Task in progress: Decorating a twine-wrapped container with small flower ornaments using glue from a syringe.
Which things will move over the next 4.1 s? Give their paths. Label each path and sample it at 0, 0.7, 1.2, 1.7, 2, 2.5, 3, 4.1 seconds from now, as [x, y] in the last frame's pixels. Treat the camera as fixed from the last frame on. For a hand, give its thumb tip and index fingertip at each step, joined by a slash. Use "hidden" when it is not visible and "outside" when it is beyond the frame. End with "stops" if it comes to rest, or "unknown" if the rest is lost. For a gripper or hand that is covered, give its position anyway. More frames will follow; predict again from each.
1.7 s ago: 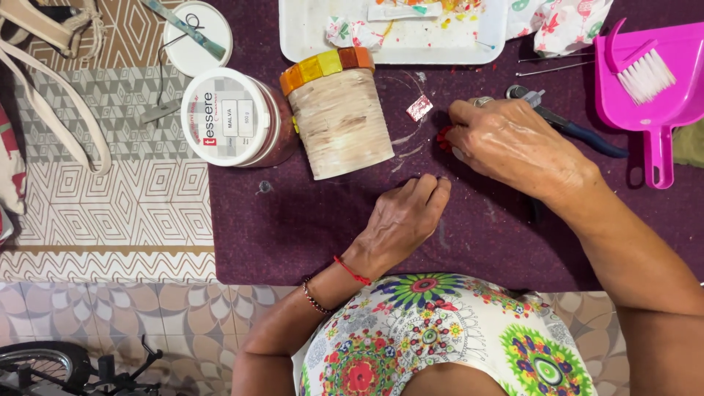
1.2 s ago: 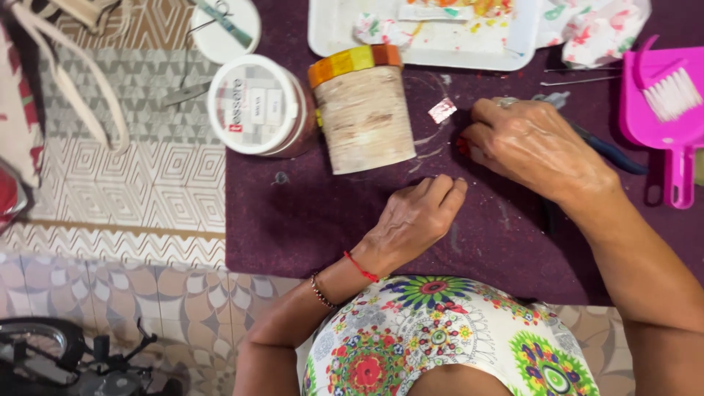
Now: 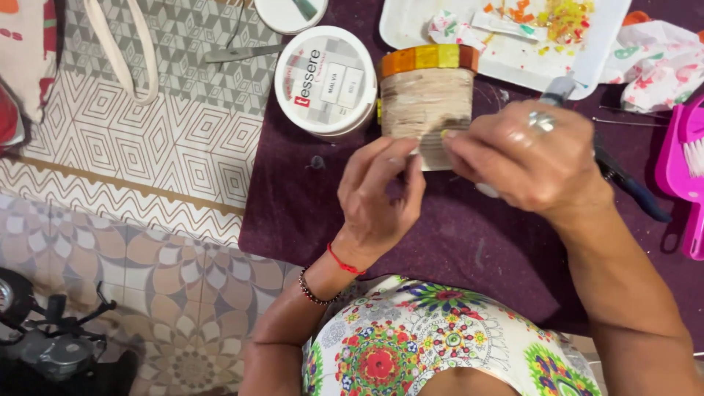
clear plastic glue syringe: [539, 119] [507, 89] [527, 88] [527, 112] [525, 112] [527, 115] [521, 111] [526, 114]
small round yellow tile: [444, 134] [424, 123] [426, 113] [431, 111] [428, 111] [427, 110] [424, 112] hidden
left hand: [414, 155]/[415, 144] [414, 161]/[406, 173] [415, 160]/[409, 172] [419, 144]/[420, 144] [420, 141]/[409, 154] [421, 144]/[404, 160] [422, 144]/[408, 159] [422, 146]/[405, 164]
right hand: [446, 153]/[454, 145] [429, 135]/[436, 131] [443, 124]/[436, 119] [439, 138]/[438, 121] [435, 136]/[433, 119] [442, 135]/[436, 109] [439, 130]/[426, 107] [441, 131]/[425, 110]

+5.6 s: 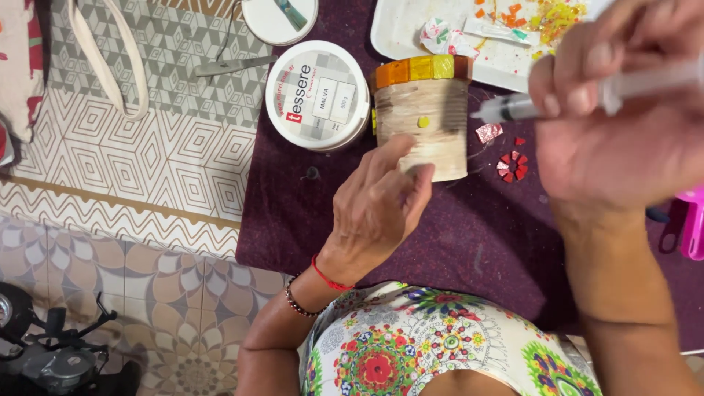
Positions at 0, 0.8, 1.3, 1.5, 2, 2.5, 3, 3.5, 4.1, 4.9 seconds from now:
clear plastic glue syringe: [583, 97] [504, 96] [506, 98] [508, 94] [513, 85] [508, 82] [503, 73] [483, 74] [460, 85] [461, 102]
left hand: [431, 169]/[404, 193] [442, 180]/[398, 206] [444, 180]/[397, 206] [443, 179]/[397, 204] [443, 179]/[398, 206] [444, 180]/[400, 208] [446, 181]/[404, 205] [447, 181]/[405, 202] [446, 180]/[404, 205] [429, 182]/[406, 202]
right hand: [692, 65]/[644, 43] [569, 31]/outside [571, 35]/[560, 8] [574, 30]/[560, 2] [580, 18]/[577, 51] [584, 10]/[577, 56] outside/[567, 53] outside/[530, 48] [495, 10]/[488, 75] [482, 31]/[453, 19]

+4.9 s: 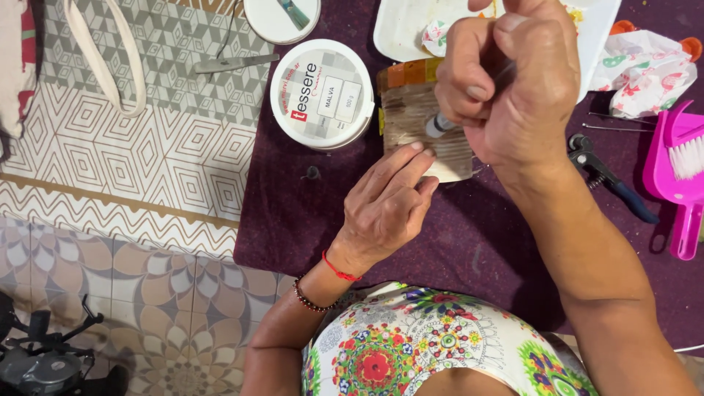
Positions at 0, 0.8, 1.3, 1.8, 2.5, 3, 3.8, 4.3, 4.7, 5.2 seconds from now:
clear plastic glue syringe: [475, 99] [507, 101] [496, 103] [475, 85] [503, 69] [599, 109] [521, 136] [505, 134] [508, 135] [518, 120]
left hand: [437, 179]/[414, 199] [429, 175]/[417, 194] [429, 177]/[416, 199] [430, 177]/[416, 199] [426, 178]/[413, 199] [469, 216]/[479, 189] [556, 156]/[552, 130] [548, 149]/[536, 135] [551, 145]/[528, 135] [528, 171]/[474, 71]
right hand: [498, 28]/[470, 16] [556, 35]/[544, 18] [553, 28]/[535, 15] [521, 7]/[516, 67] outside/[552, 36] outside [498, 189]/[498, 146] [510, 185]/[496, 200] [521, 179]/[521, 213] [583, 164]/[556, 181]

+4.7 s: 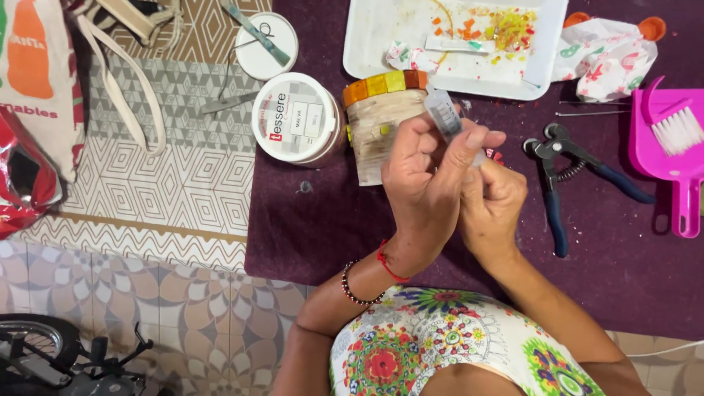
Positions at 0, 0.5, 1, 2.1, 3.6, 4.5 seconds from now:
clear plastic glue syringe: [455, 130] [468, 115] [529, 49] [494, 29] stops
red petal tile: [489, 151] [489, 151] [489, 151] [486, 149] [388, 115] [382, 118]
left hand: [475, 133]/[460, 127] [435, 154]/[387, 80] [437, 199]/[447, 183] [393, 189]/[395, 180] [400, 182]/[403, 174] [401, 182]/[404, 174]
right hand: [471, 168]/[484, 201] [519, 147]/[506, 166] [545, 72]/[554, 44] [489, 156]/[489, 143] [389, 106]/[391, 106] [391, 108]/[378, 108]

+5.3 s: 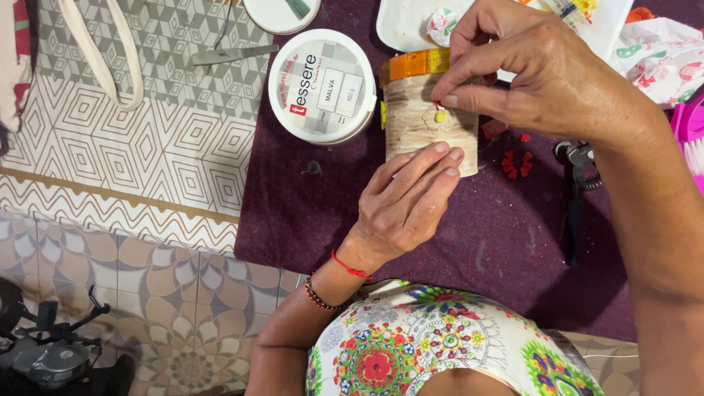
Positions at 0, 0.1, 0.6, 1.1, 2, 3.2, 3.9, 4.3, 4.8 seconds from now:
red petal tile: [527, 157] [527, 157] [527, 157] [527, 157] [527, 157] [459, 103] [450, 106] stops
right hand: [440, 99]/[430, 93] [441, 100]/[431, 93] [440, 101]/[432, 93] [451, 92]/[432, 85] [540, 143]/[537, 136] [465, 91]/[469, 90] [454, 98]/[458, 95] [463, 84]/[464, 81] [457, 103]/[453, 87]

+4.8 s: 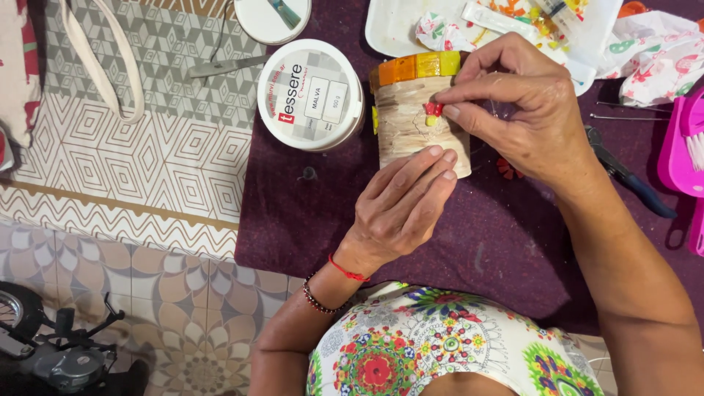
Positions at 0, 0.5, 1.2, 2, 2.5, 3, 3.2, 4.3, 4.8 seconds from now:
red petal tile: [522, 169] [522, 169] [522, 169] [522, 169] [526, 168] [532, 142] [468, 123] [446, 119] [444, 119]
right hand: [443, 106]/[439, 90] [439, 99]/[436, 89] [448, 87]/[450, 99] [580, 115]/[577, 133] [527, 168]/[533, 156] [540, 139]/[543, 137] [477, 118]/[476, 117] [460, 114]/[459, 105] [470, 116]/[447, 114]

